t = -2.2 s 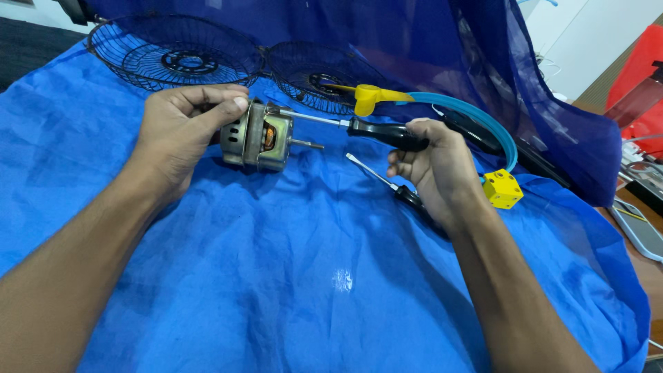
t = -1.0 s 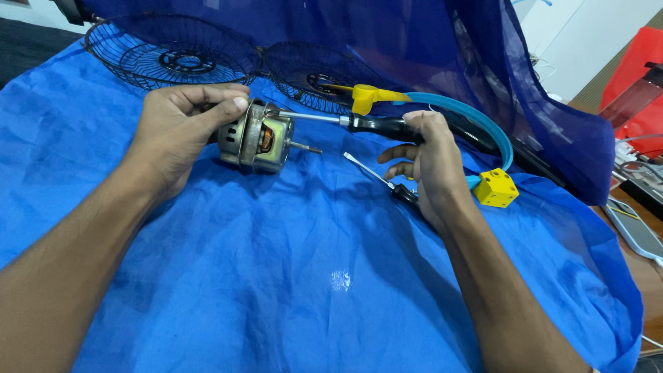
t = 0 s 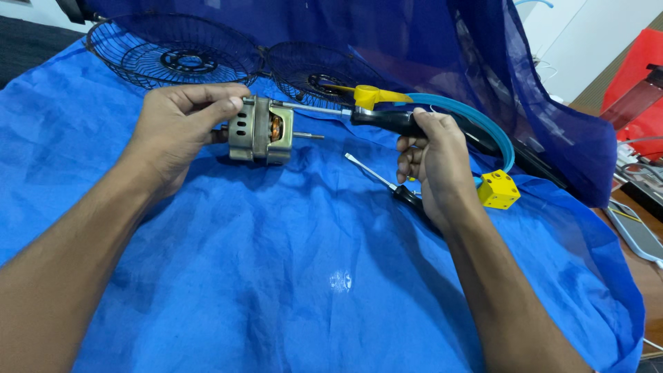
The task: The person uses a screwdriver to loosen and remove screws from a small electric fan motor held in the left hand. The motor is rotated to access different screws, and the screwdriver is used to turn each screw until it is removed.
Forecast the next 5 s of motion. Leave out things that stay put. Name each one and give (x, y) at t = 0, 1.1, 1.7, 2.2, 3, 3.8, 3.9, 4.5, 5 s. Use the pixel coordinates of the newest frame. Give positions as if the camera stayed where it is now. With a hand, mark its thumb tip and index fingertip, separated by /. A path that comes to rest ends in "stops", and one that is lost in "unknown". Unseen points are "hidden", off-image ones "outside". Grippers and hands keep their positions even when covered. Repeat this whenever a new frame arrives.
black-handled Phillips screwdriver: (362, 116) (362, 130) (360, 120) (357, 120) (355, 126) (352, 111) (349, 108) (352, 116) (353, 118)
left hand: (237, 101)/(244, 93) (240, 107)/(247, 102) (238, 105)/(245, 100) (235, 104)/(243, 101) (234, 105)/(240, 101) (224, 98)/(233, 96) (224, 93)/(233, 91) (231, 100)/(238, 96) (233, 101)/(240, 97)
right hand: (420, 108)/(412, 124) (427, 112)/(404, 134) (426, 113)/(416, 121) (417, 107)/(403, 116) (414, 122)/(406, 122) (415, 109)/(413, 105) (411, 96)/(408, 106) (426, 107)/(405, 121) (421, 96)/(419, 130)

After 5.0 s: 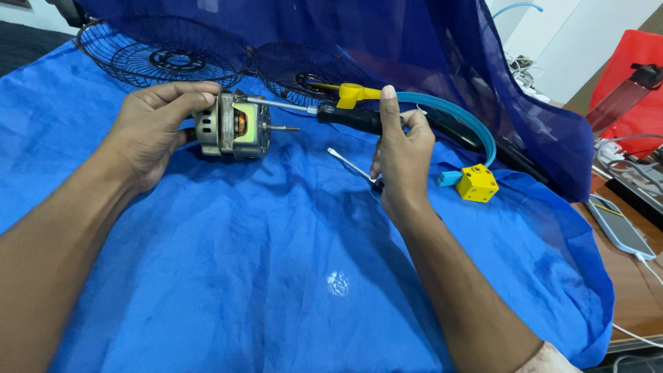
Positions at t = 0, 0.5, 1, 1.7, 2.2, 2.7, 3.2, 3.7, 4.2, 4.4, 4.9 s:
small metal fan motor: (232, 126) (234, 131) (234, 130) (254, 131) (255, 137) (253, 133) (234, 105) (237, 108) (255, 121) (248, 118) (241, 125)
black-handled Phillips screwdriver: (327, 114) (334, 119) (324, 109) (356, 89) (324, 95) (314, 97) (314, 91) (310, 95) (311, 106) (311, 101) (294, 108)
left hand: (209, 96)/(218, 93) (215, 99)/(223, 94) (205, 94)/(218, 92) (215, 113)/(222, 100) (228, 128)/(219, 104) (227, 113)/(220, 102) (197, 94)/(198, 102) (202, 98)/(202, 103) (219, 96)/(218, 87) (211, 92)/(189, 65) (209, 102)/(192, 72)
right hand: (391, 92)/(393, 126) (400, 97)/(393, 135) (395, 88)/(393, 100) (427, 83)/(417, 89) (376, 111)/(354, 126) (371, 108)/(367, 112) (372, 99)/(372, 91) (371, 99)/(371, 89) (376, 95)/(377, 89) (378, 95)/(382, 86) (353, 110)/(362, 97)

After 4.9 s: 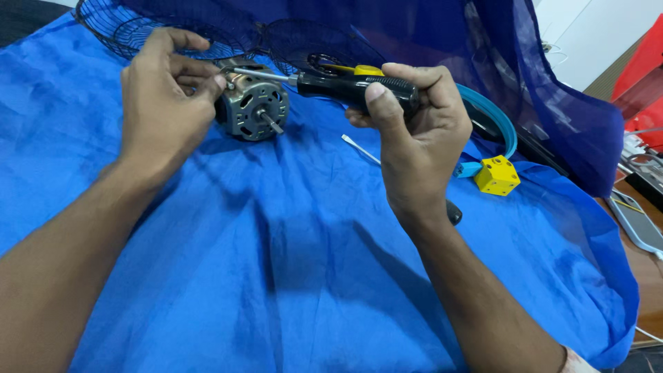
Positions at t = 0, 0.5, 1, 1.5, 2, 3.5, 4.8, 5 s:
black-handled Phillips screwdriver: (312, 84) (309, 94) (309, 98) (307, 100) (312, 105) (319, 128) (309, 140) (309, 140)
left hand: (219, 77)/(201, 44) (219, 77)/(218, 47) (224, 79)/(221, 53) (223, 80)/(220, 55) (223, 81)/(222, 57) (223, 76)/(221, 65) (222, 73)/(218, 60) (221, 77)/(217, 69)
right hand: (376, 87)/(386, 74) (359, 101)/(376, 88) (359, 104)/(374, 94) (358, 103)/(373, 97) (359, 94)/(374, 108) (336, 126)/(342, 153) (314, 151)/(324, 160) (318, 144)/(320, 162)

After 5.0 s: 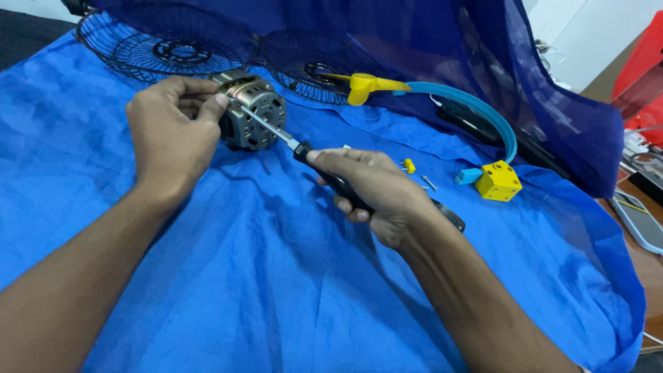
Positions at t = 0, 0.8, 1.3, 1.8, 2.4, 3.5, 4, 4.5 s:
black-handled Phillips screwdriver: (306, 155) (321, 151) (319, 146) (319, 141) (322, 136) (329, 135) stops
left hand: (219, 97)/(214, 89) (226, 98)/(219, 95) (225, 97)/(218, 92) (224, 95)/(218, 90) (225, 98)/(217, 92) (237, 100)/(226, 90) (240, 98)/(229, 89) (241, 97)/(233, 83)
right hand: (315, 159)/(318, 176) (336, 152)/(327, 161) (329, 169)/(333, 145) (331, 168)/(341, 139) (348, 143)/(351, 160) (366, 125)/(365, 154) (352, 136)/(352, 157) (358, 135)/(354, 154)

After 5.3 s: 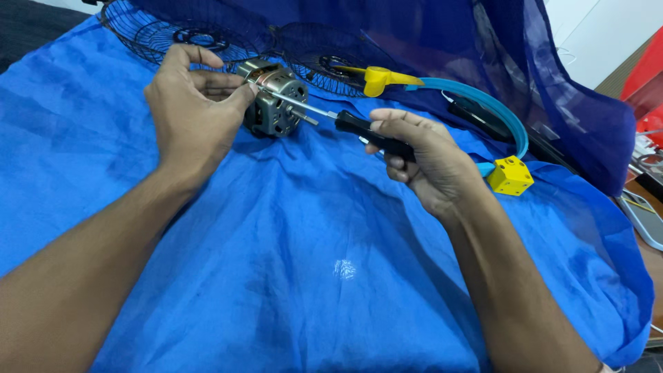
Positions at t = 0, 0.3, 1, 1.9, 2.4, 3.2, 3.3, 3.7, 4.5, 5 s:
black-handled Phillips screwdriver: (349, 122) (337, 128) (348, 122) (338, 135) (341, 128) (337, 139) (338, 135) (337, 146) (343, 140) (344, 137)
left hand: (250, 85)/(217, 65) (245, 80)/(202, 55) (246, 83)/(207, 60) (242, 86)/(210, 71) (244, 83)/(209, 72) (247, 84)/(211, 73) (245, 85)/(209, 74) (247, 83)/(210, 71) (249, 86)/(210, 75) (248, 86)/(213, 79)
right hand: (378, 118)/(369, 115) (372, 126)/(351, 132) (370, 133)/(376, 138) (361, 134)/(353, 153) (363, 125)/(374, 103) (362, 134)/(346, 139) (367, 138)/(353, 127) (356, 142)/(342, 146) (354, 152)/(355, 130) (370, 143)/(371, 130)

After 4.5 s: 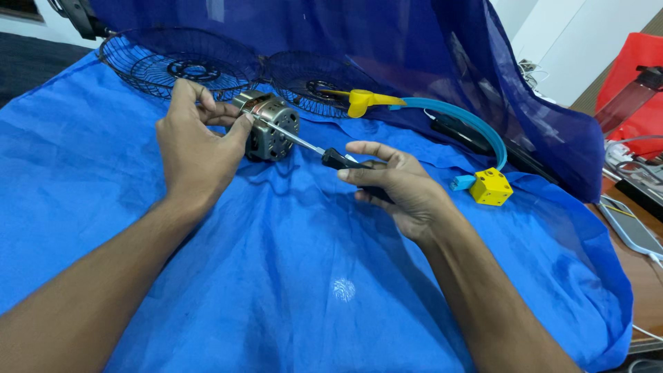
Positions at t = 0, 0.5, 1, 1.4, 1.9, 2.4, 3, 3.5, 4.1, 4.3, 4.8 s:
black-handled Phillips screwdriver: (336, 160) (337, 156) (335, 158) (333, 159) (331, 160) (331, 159) (328, 167) (333, 160) (334, 151) (331, 150) (334, 145)
left hand: (247, 114)/(211, 107) (246, 114)/(214, 110) (246, 114)/(216, 111) (246, 113)/(218, 114) (244, 114)/(222, 118) (244, 113)/(217, 115) (243, 114)/(218, 116) (247, 117)/(231, 98) (246, 114)/(237, 109) (245, 115)/(237, 106) (242, 115)/(236, 97)
right hand: (345, 170)/(346, 150) (360, 161)/(361, 149) (360, 157)/(351, 164) (362, 171)/(355, 154) (343, 171)/(340, 153) (342, 169)/(339, 162) (349, 154)/(337, 166) (350, 161)/(351, 155) (357, 171)/(363, 140) (357, 167)/(364, 141) (362, 141)/(359, 150)

